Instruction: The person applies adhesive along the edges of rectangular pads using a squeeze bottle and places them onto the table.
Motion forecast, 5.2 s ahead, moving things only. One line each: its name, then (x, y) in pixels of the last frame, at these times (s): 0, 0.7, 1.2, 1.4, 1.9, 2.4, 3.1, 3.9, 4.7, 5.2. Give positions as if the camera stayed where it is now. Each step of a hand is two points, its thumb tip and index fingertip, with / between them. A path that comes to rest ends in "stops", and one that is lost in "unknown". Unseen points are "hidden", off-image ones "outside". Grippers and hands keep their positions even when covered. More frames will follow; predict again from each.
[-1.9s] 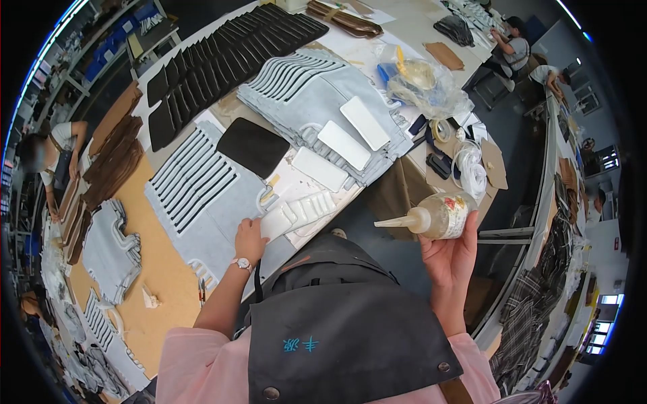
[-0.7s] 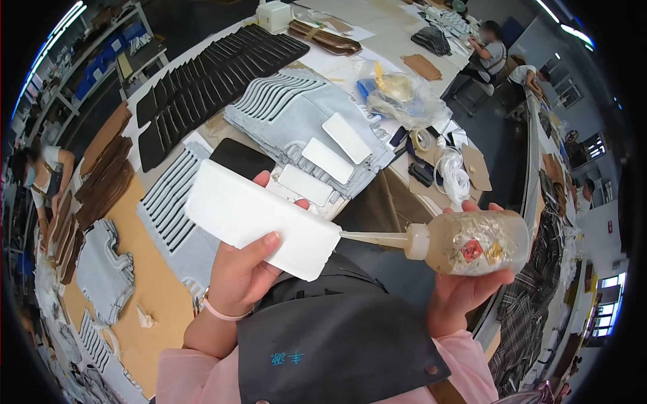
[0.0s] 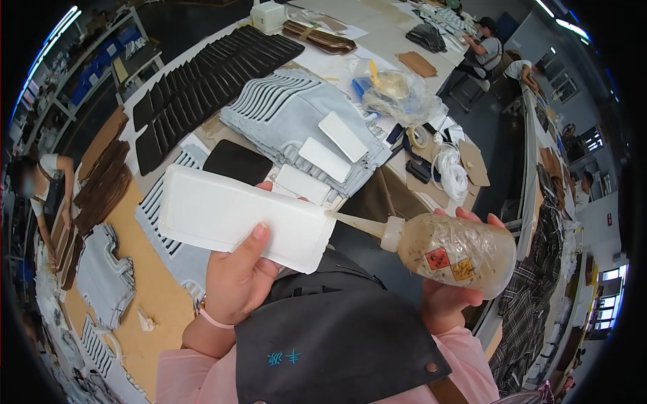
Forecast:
squeeze bottle of glue: (450, 251) (438, 249) (452, 234) (460, 232) (452, 234) (433, 241) (430, 256) (466, 218) (479, 207) (475, 200)
white rectangular pad: (247, 217) (237, 218) (234, 216) (239, 219) (239, 222) (244, 227) (249, 226) (245, 151) (341, 91) (350, 108)
left hand: (264, 224)/(263, 185) (256, 221)/(261, 184) (254, 219)/(255, 183) (256, 221)/(258, 186) (259, 227)/(259, 187) (258, 227)/(262, 188) (269, 226)/(270, 188) (254, 159)/(251, 152) (342, 98)/(336, 94) (323, 129)/(317, 124)
right hand: (484, 307)/(486, 210) (479, 285)/(470, 205) (500, 252)/(460, 196) (503, 271)/(485, 196) (495, 269)/(477, 194) (479, 256)/(448, 200) (479, 272)/(447, 206) (497, 221)/(477, 204) (503, 210)/(485, 199) (497, 203)/(482, 190)

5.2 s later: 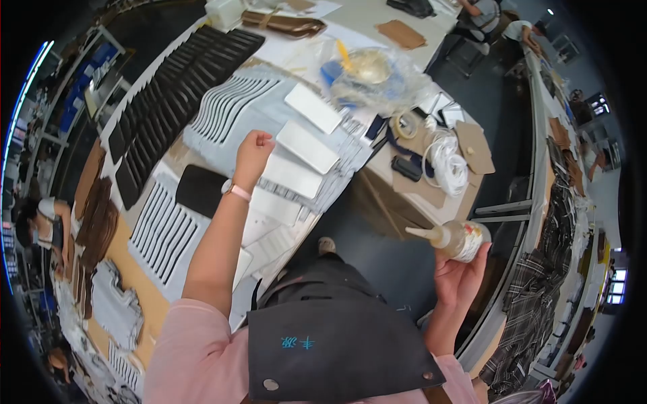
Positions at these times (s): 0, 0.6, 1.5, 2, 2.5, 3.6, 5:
squeeze bottle of glue: (460, 240) (401, 256) (394, 369) (369, 393) (348, 389) (368, 363) (373, 349)
white rectangular pad: (243, 266) (240, 262) (192, 269) (184, 283) (177, 287) (174, 296) (179, 312)
left hand: (274, 152)/(268, 146) (231, 285)/(217, 268) (189, 326)/(183, 293) (176, 337)/(170, 296) (171, 337)/(174, 301) (178, 335)/(175, 295) (191, 345)/(192, 302)
right hand: (489, 246)/(471, 227) (444, 256)/(415, 234) outside/(440, 328) outside/(440, 347) outside/(419, 344) outside/(405, 317) (407, 386)/(393, 306)

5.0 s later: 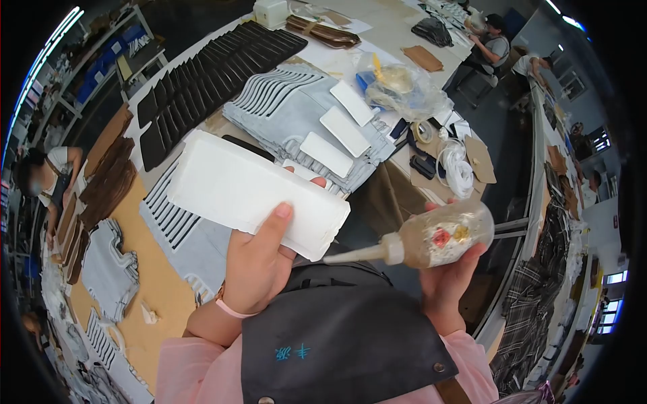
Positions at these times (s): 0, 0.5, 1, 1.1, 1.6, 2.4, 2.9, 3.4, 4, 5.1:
squeeze bottle of glue: (443, 235) (437, 243) (468, 215) (458, 216) (465, 195) (452, 189) (441, 197) (470, 222) (461, 224) (467, 219)
white rectangular pad: (258, 195) (258, 192) (273, 181) (278, 176) (270, 126) (285, 119) stops
white rectangular pad: hidden hidden hidden hidden (270, 224) (278, 217) (246, 210) (276, 150) (275, 163) (281, 169)
left hand: (289, 203)/(292, 171) (291, 202)/(290, 170) (305, 190)/(300, 163) (309, 185)/(306, 160) (274, 128)/(272, 126) (271, 237)/(260, 215) (245, 221)/(243, 214) (295, 188)/(294, 167) (296, 195)/(294, 173) (303, 196)/(302, 174)
right hand: (483, 252)/(451, 200) (484, 262)/(453, 204) (503, 243)/(479, 190) (497, 245)/(481, 190) (498, 199)/(479, 183) (482, 186)/(461, 174) (476, 194)/(450, 180) (507, 264)/(493, 187) (500, 266)/(486, 192) (503, 254)/(492, 191)

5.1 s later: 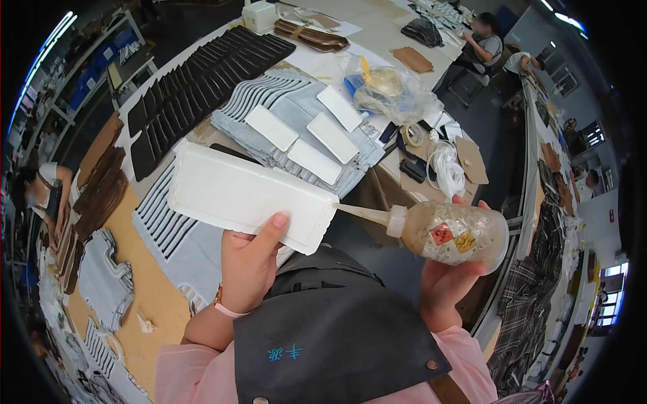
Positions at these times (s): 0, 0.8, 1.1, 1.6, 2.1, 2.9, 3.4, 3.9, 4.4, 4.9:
squeeze bottle of glue: (451, 234) (428, 239) (431, 239) (431, 230) (439, 197) (452, 204) (425, 199) (415, 210) (417, 209) (408, 213)
white rectangular pad: (252, 197) (250, 194) (250, 190) (261, 181) (218, 113) (286, 103) stops
white rectangular pad: (269, 234) (269, 234) (269, 234) (269, 234) (269, 234) (269, 234) (275, 228) (257, 239) (212, 202) (180, 208)
left hand: (280, 216)/(280, 193) (279, 211)/(280, 193) (278, 208)/(278, 190) (285, 202)/(284, 183) (238, 119)/(235, 114) (270, 125)/(265, 126) (264, 249)/(256, 227) (245, 255)/(240, 234) (241, 230)/(243, 208) (210, 212)/(215, 195)
right hand: (487, 273)/(479, 202) (470, 261)/(443, 201) (478, 258)/(449, 200) (476, 258)/(456, 190) (479, 201)/(450, 178) (483, 204)/(461, 191) (460, 193)/(433, 180) (453, 203)/(427, 189) (459, 205)/(432, 188) (452, 239)/(431, 177)

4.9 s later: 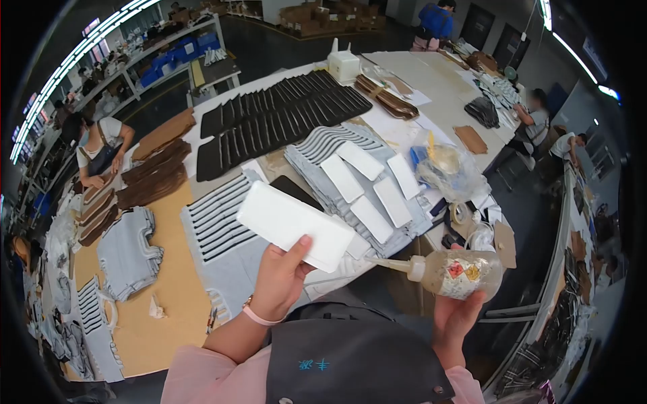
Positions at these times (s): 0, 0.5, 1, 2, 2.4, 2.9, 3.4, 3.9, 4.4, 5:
squeeze bottle of glue: (457, 274) (458, 286) (453, 285) (462, 281) (459, 271) (449, 277) (462, 276) (480, 265) (490, 272) (481, 269)
white rectangular pad: (295, 226) (304, 232) (308, 229) (309, 225) (310, 226) (309, 225) (310, 226) (311, 216) (308, 184) (304, 193)
left hand: (309, 237)/(314, 225) (318, 252)/(318, 236) (324, 247)/(325, 231) (325, 241)/(325, 229) (326, 242)/(327, 227) (328, 240)/(329, 227) (329, 243)/(329, 231) (324, 227)/(322, 218) (305, 192)/(305, 189) (303, 202)/(302, 202)
right hand: (485, 295)/(477, 250) (471, 335)/(489, 258) (475, 314)/(477, 256) (480, 314)/(491, 253) (487, 293)/(476, 248) (476, 293)/(456, 253) (486, 300)/(481, 251) (511, 281)/(497, 245) (513, 277)/(501, 262) (504, 271)/(492, 259)

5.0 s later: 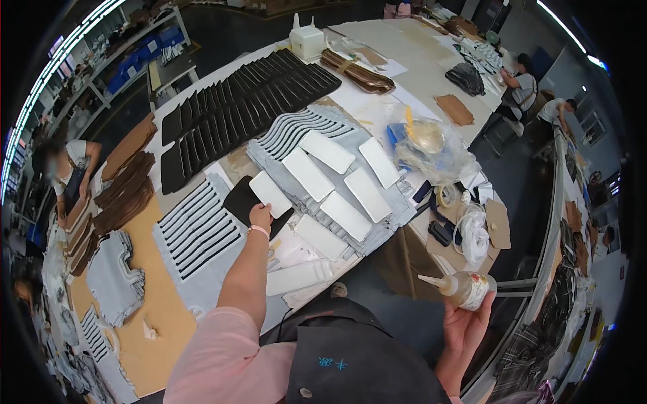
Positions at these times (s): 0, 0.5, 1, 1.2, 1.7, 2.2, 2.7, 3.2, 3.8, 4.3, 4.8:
squeeze bottle of glue: (468, 290) (457, 288) (455, 293) (452, 293) (436, 286) (409, 291) (405, 287) (406, 280) (411, 279) stops
white rectangular pad: (291, 278) (291, 278) (291, 278) (291, 278) (291, 278) (291, 278) (288, 279) (302, 275) (245, 257) (221, 265) (226, 269)
black leather panel: (253, 205) (249, 209) (251, 203) (241, 210) (172, 248) (122, 175) hidden hidden hidden hidden hidden
left hand: (271, 204)/(270, 204) (248, 220)/(246, 223) (254, 212)/(250, 212) (243, 212)/(237, 214) (182, 240)/(182, 241) (157, 179)/(144, 176) (266, 291)/(260, 286) (285, 291)/(282, 270) (243, 280)/(247, 276) (228, 296)/(229, 271) (232, 307)/(236, 279)
right hand: (495, 294)/(481, 277) (485, 289)/(469, 273) (483, 296)/(469, 278) (480, 295)/(466, 278) (464, 288)/(447, 271) (442, 294)/(423, 275) (438, 288)/(419, 269) (432, 274)/(410, 257) (439, 274)/(415, 258) (447, 283)/(423, 252) (456, 288)/(429, 253)

